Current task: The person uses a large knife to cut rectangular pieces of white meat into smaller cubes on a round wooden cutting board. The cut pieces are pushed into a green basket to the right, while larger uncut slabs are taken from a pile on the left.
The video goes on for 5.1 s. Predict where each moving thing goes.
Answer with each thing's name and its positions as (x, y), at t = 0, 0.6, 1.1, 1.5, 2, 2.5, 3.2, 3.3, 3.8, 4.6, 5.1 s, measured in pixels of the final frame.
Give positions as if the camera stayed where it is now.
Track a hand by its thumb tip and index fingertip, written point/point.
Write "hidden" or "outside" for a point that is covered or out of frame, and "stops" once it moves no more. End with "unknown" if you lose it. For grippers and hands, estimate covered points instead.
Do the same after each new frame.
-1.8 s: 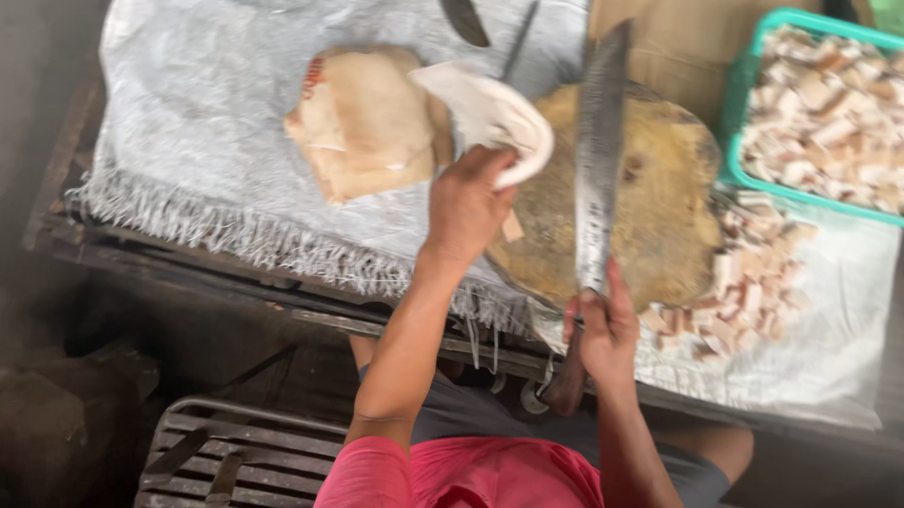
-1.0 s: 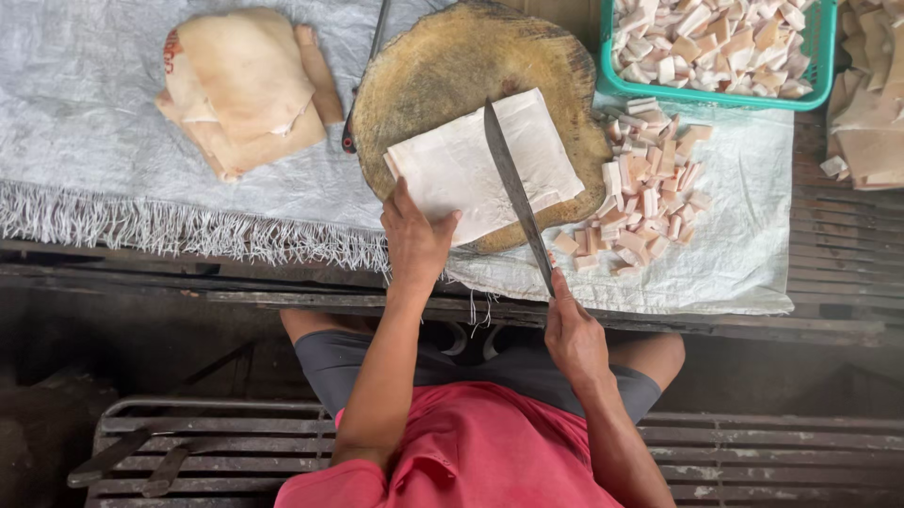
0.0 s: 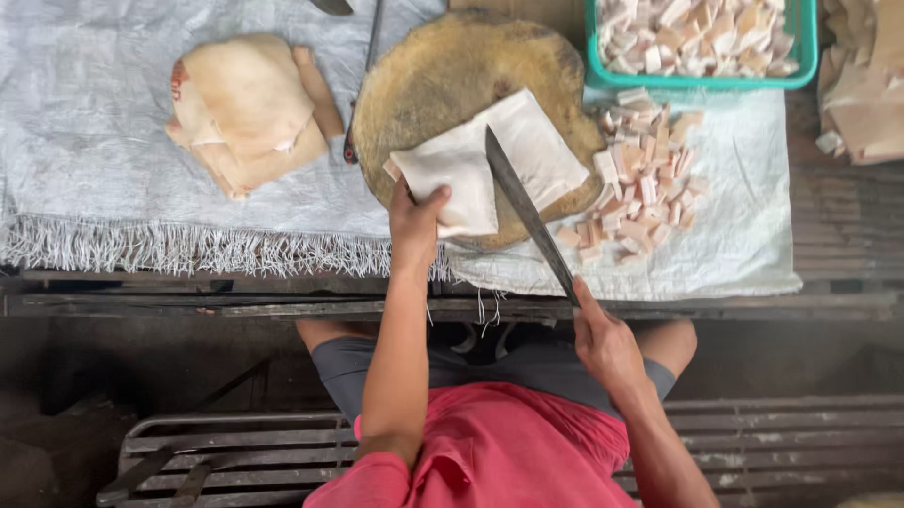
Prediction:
large knife: (537, 229) (520, 158) (515, 190) (580, 189) (587, 196) (560, 172) (561, 173) (571, 172) (554, 165) (534, 180) (574, 176)
white slab of pork skin: (483, 167) (485, 170) (431, 198) (406, 96) (394, 113) stops
smaller white piece of pork skin: hidden hidden (541, 156) (541, 156) (537, 156) (507, 170) (505, 171) (500, 174) (510, 177) stops
left hand: (451, 183)/(430, 158) (454, 213)/(437, 191) (428, 202)/(413, 172) (447, 118)/(385, 71) (524, 146)/(498, 119) (489, 185)/(473, 177) (491, 184)/(470, 174) (487, 187)/(469, 177) (485, 194)/(473, 193) (491, 186)/(472, 171) (478, 200)/(459, 173)
right hand: (578, 316)/(579, 274) (564, 269)/(569, 231) (557, 282)/(558, 237) (592, 275)/(607, 235) (595, 271)/(609, 234) (577, 274)/(589, 234) (591, 274)/(599, 230) (594, 272)/(605, 225) (582, 279)/(583, 234) (565, 277)/(569, 234) (566, 281)/(561, 240)

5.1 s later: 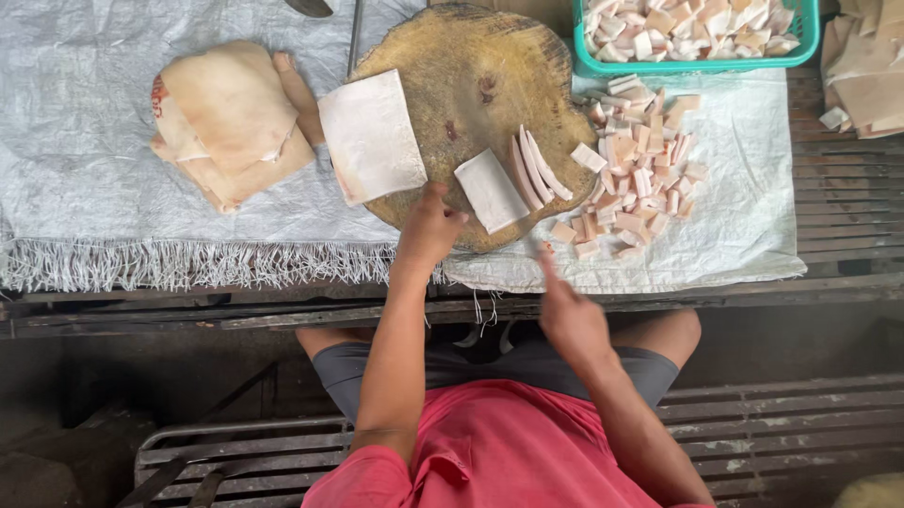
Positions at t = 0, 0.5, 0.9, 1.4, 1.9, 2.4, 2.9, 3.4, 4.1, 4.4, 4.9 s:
large knife: (555, 188) (598, 182) (600, 181) (538, 140) (490, 141) (514, 156) (582, 186) (532, 179) (533, 174) (539, 187) (533, 175)
white slab of pork skin: (371, 137) (371, 137) (371, 137) (371, 137) (369, 146) (361, 135) (494, 189) (496, 191) (500, 179) (493, 179) (461, 171)
bunch of pork skin strips: (537, 167) (530, 182) (542, 186) (458, 79) (419, 72) stops
left hand: (463, 215)/(443, 188) (493, 202)/(538, 128) (503, 205)/(546, 156) (453, 126)/(439, 85) (369, 120)/(337, 116) (363, 118)/(350, 109) (495, 151)/(468, 105) (466, 191)/(440, 186) (464, 183)/(445, 182) (472, 156)/(462, 141) (450, 165)/(436, 151)
right hand: (554, 292)/(546, 251) (599, 266)/(618, 226) (597, 251)/(619, 211) (542, 208)/(561, 166) (496, 192)/(511, 151) (519, 217)/(533, 176) (583, 269)/(600, 231) (562, 276)/(568, 236) (562, 272)/(568, 223) (576, 281)/(576, 237) (568, 266)/(572, 223)

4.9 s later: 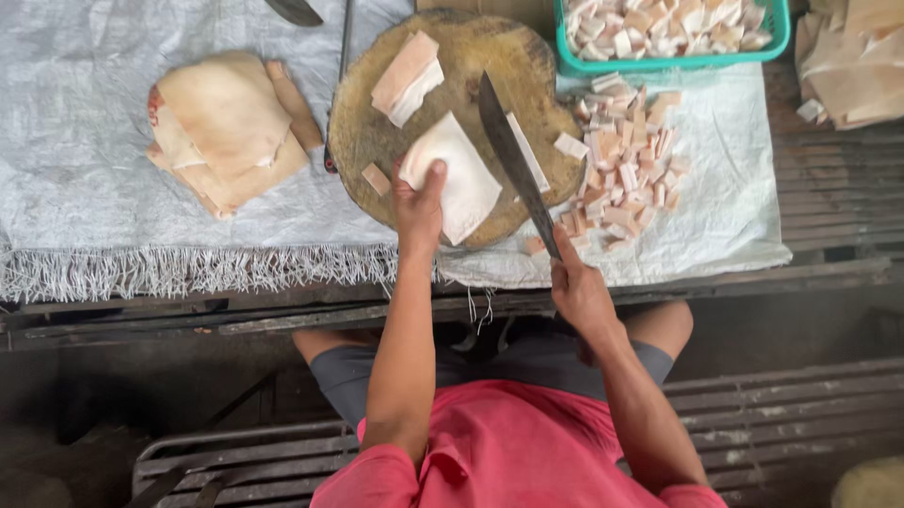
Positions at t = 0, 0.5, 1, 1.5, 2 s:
large knife: (524, 179) (501, 183) (611, 131) (521, 177) (490, 187)
white slab of pork skin: (452, 176) (481, 189) (482, 193) (479, 189) (470, 194)
left hand: (442, 171)/(428, 157) (468, 187)/(442, 174) (462, 193)/(442, 171) (470, 190)/(457, 173) (440, 189)/(420, 169)
right hand: (560, 268)/(563, 226) (543, 284)/(546, 242) (581, 277)/(591, 251) (551, 273)/(559, 231) (542, 281)/(541, 239)

